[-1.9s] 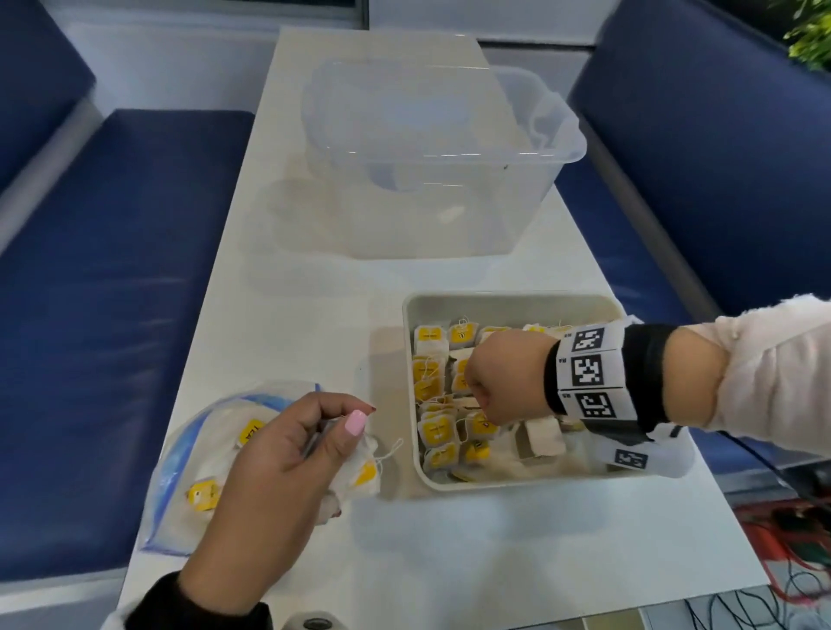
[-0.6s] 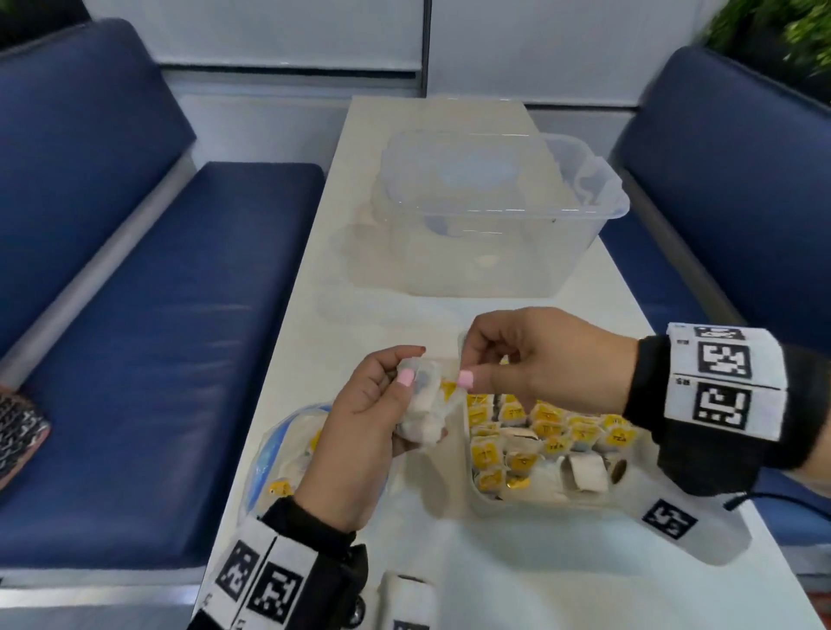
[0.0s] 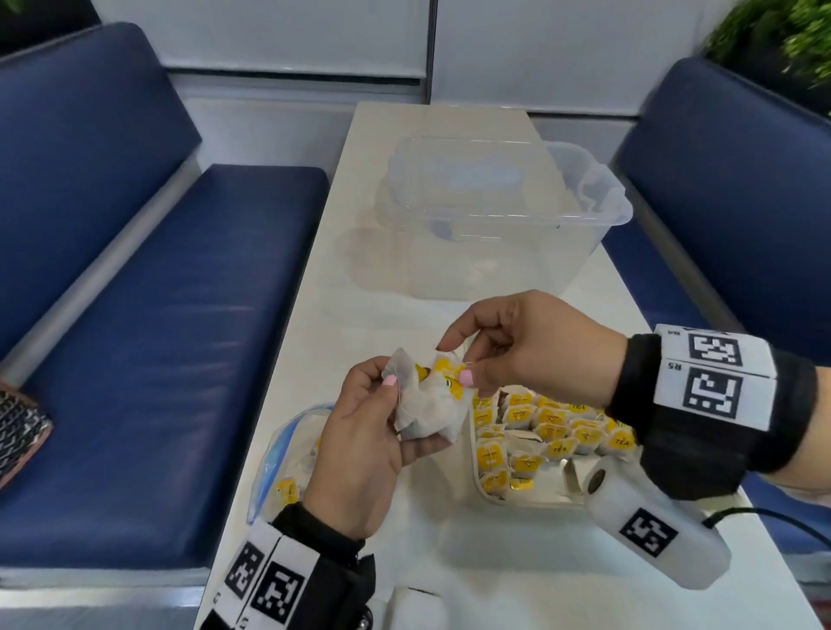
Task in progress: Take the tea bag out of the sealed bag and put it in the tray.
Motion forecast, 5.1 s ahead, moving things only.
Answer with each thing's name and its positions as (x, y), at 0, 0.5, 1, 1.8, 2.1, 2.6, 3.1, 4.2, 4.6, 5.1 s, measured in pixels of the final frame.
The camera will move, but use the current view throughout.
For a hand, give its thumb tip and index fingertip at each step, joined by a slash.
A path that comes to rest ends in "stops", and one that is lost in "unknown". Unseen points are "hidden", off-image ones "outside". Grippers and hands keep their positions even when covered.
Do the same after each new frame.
tea bag with yellow tag: (448, 387) (451, 374) (483, 364) (540, 391) (557, 454) (526, 469) (527, 474) (530, 465) stops
tea bag with yellow tag: hidden hidden hidden hidden hidden hidden hidden (493, 375) (534, 375) (584, 368)
small bunch of tea bags: (421, 400) (408, 393) (371, 394) (457, 461) (439, 459) (436, 460) (441, 462) (446, 445) (474, 434) (503, 422)
left hand: (393, 371)/(411, 363) (391, 372)/(394, 330) (362, 367)/(389, 330) (480, 403)/(487, 403) (452, 411)/(467, 412) (438, 413)/(461, 408) (434, 428)/(468, 406) (446, 364)/(489, 366) (516, 391)/(507, 395) (525, 366)/(529, 367)
right hand: (450, 377)/(438, 350) (448, 372)/(434, 331) (480, 351)/(461, 334) (535, 379)/(544, 372) (550, 449)/(551, 442) (539, 460)/(538, 463) (537, 458)/(540, 460) (472, 351)/(470, 347) (488, 333)/(474, 309) (506, 329)/(503, 306)

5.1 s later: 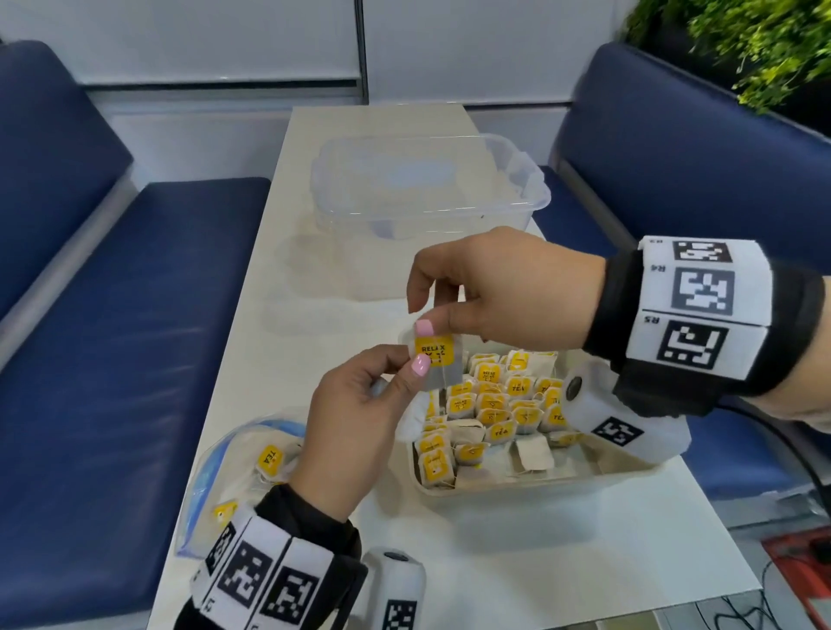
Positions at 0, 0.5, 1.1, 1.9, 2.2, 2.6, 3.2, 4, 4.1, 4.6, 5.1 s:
tea bag with yellow tag: (436, 356) (481, 379) (536, 421) (502, 427) (508, 440) (508, 440) (508, 440) hidden hidden hidden hidden
small bunch of tea bags: (413, 416) hidden hidden hidden hidden (444, 322) (445, 316) (522, 406) (518, 429) (505, 452) (504, 456)
left hand: (426, 358)/(437, 358) (464, 392)/(461, 386) (483, 435)/(492, 445) (471, 424)/(486, 430) (455, 385)/(487, 391) (432, 332)/(436, 287) (430, 300)/(447, 313) (471, 434)/(484, 415) (473, 431)/(478, 419) (481, 488)/(463, 475) (478, 488)/(471, 464)
right hand: (403, 324)/(403, 301) (463, 360)/(464, 358) (523, 410)/(523, 409) (505, 422)/(503, 426) (505, 429)/(504, 422) (474, 319)/(470, 295) (442, 300)/(448, 298) (516, 395)/(510, 389) (517, 419)/(510, 414) (507, 429)/(506, 434) (502, 431)/(502, 433)

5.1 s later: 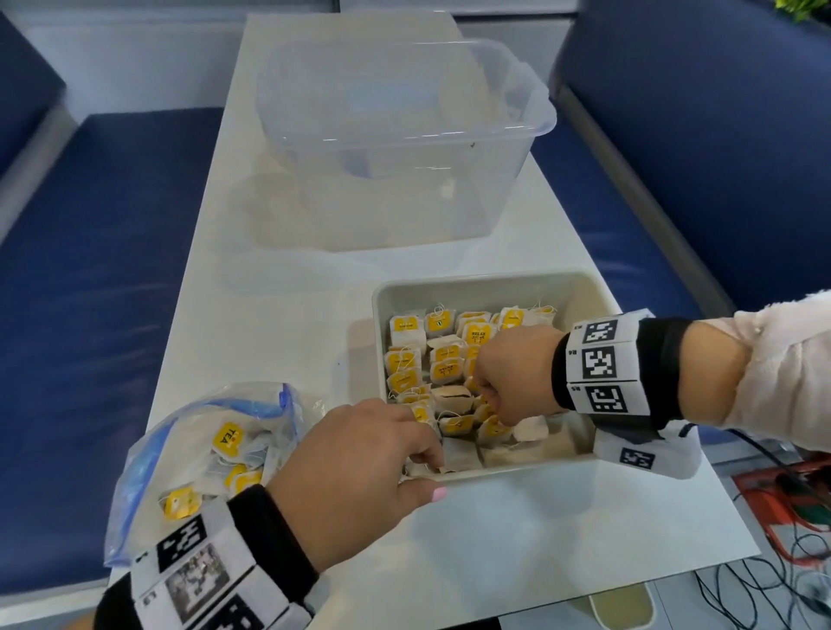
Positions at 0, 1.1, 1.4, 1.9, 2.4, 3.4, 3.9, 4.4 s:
clear zip bag with blue seal: (205, 461) (195, 486) (198, 491) (184, 491) (187, 506) (120, 549) stops
tea bag with yellow tag: hidden hidden hidden hidden (176, 499) (147, 504) (136, 502) (134, 489)
left hand: (463, 478)/(456, 446) (158, 491)/(152, 489) (179, 532)/(201, 458) (164, 547)/(182, 447) (155, 534)/(166, 441) (122, 491)/(128, 510) (118, 480)/(111, 512) (106, 474)/(114, 495)
right hand: (492, 402)/(493, 403) (264, 391)/(288, 371) (225, 478)/(199, 481) (197, 517)/(201, 492) (203, 483)/(203, 494) (228, 493)/(232, 432) (229, 459)/(238, 435) (220, 423)/(219, 435)

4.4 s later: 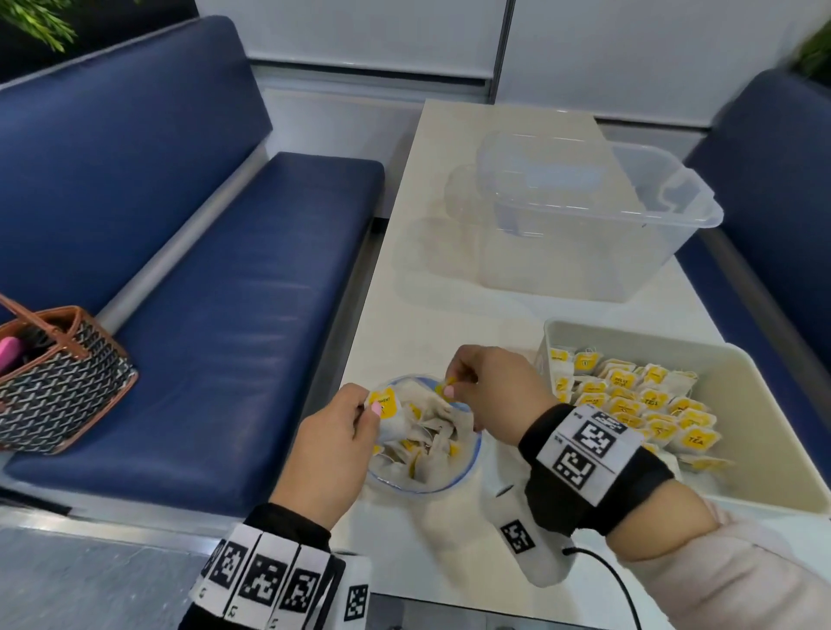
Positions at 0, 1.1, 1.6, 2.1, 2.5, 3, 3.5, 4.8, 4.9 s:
tea bag with yellow tag: (387, 412) (417, 368) (471, 364) (531, 359) (590, 376) (657, 394) (599, 395) (633, 418) (641, 418)
tea bag with yellow tag: (441, 405) (443, 390) (515, 382) (619, 360) (755, 363) (795, 415) hidden (746, 482) (746, 482)
left hand: (374, 395)/(373, 412) (397, 368)/(446, 355) (525, 371)/(503, 381) (615, 355)/(605, 366) (752, 377)/(688, 397) (752, 424)/(749, 390) (674, 413)/(689, 396) (661, 424)/(682, 418) (681, 427)/(684, 405)
right hand: (441, 384)/(447, 391) (440, 242)/(437, 259) (552, 192)/(548, 203) (597, 335)/(596, 312) (723, 343)/(755, 349) (779, 402)/(781, 395) (735, 456)/(738, 461) (727, 445)/(727, 434) (733, 439)/(725, 416)

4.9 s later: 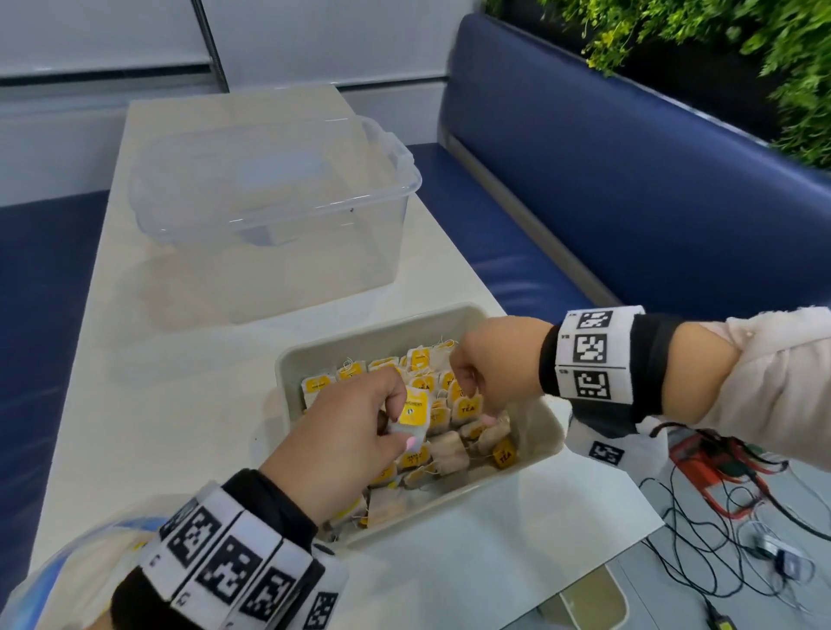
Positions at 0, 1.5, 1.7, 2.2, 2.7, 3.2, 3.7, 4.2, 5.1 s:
clear zip bag with blue seal: (71, 572) (71, 572) (71, 572) (120, 614) (108, 629) outside stops
tea bag with yellow tag: (412, 416) (342, 502) stops
tea bag with yellow tag: hidden hidden hidden hidden hidden (64, 619) (24, 627) (23, 613) (65, 515)
left hand: (417, 436)/(396, 424) (310, 515)/(307, 460) (214, 498)/(209, 478) outside/(92, 574) outside/(74, 571) (40, 618)/(62, 598) outside outside (100, 538)/(90, 517)
right hand: (475, 413)/(464, 391) (490, 429)/(499, 425) (489, 428)/(493, 425) (126, 546)/(116, 545) (137, 611)/(145, 604) (83, 557)/(49, 590) (148, 583)/(155, 552) (140, 549)/(127, 551) (131, 463)/(124, 474)

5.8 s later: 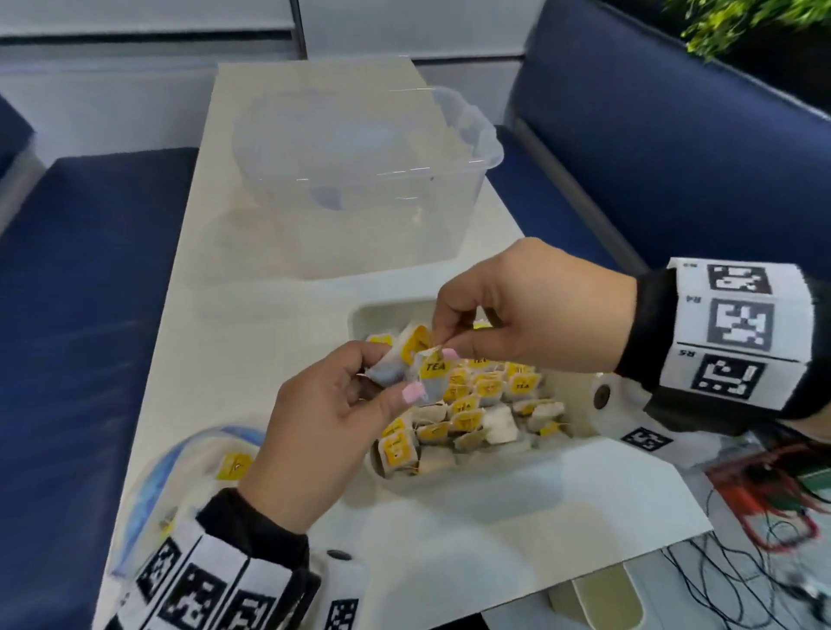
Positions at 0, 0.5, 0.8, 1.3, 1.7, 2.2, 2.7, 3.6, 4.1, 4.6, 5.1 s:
clear zip bag with blue seal: (188, 494) (188, 494) (188, 494) (188, 494) (188, 494) (188, 494) (188, 494) (188, 494) (188, 494) (224, 496) (216, 501)
tea bag with yellow tag: (400, 353) (381, 367) (371, 376) (361, 383) (365, 384) (428, 344) (532, 400) hidden hidden hidden hidden
tea bag with yellow tag: (432, 374) (514, 439) (490, 445) (482, 444) (476, 442) (471, 435) stops
left hand: (429, 385)/(414, 361) (383, 388)/(386, 375) (371, 399)/(377, 387) (371, 396)/(370, 394) (366, 408)/(367, 390) (426, 364)/(417, 356) (440, 410)/(484, 437) (434, 423)/(457, 432) (243, 357)/(266, 347) (174, 535)/(199, 451) (173, 527)/(188, 448)
right hand: (434, 344)/(428, 340) (505, 413)/(505, 419) (485, 423)/(483, 430) (506, 427)/(505, 438) (476, 413)/(479, 416) (446, 345)/(446, 324) (526, 381)/(517, 382) (483, 425)/(473, 427) (312, 404)/(305, 399) (225, 504)/(229, 476) (212, 476)/(225, 471)

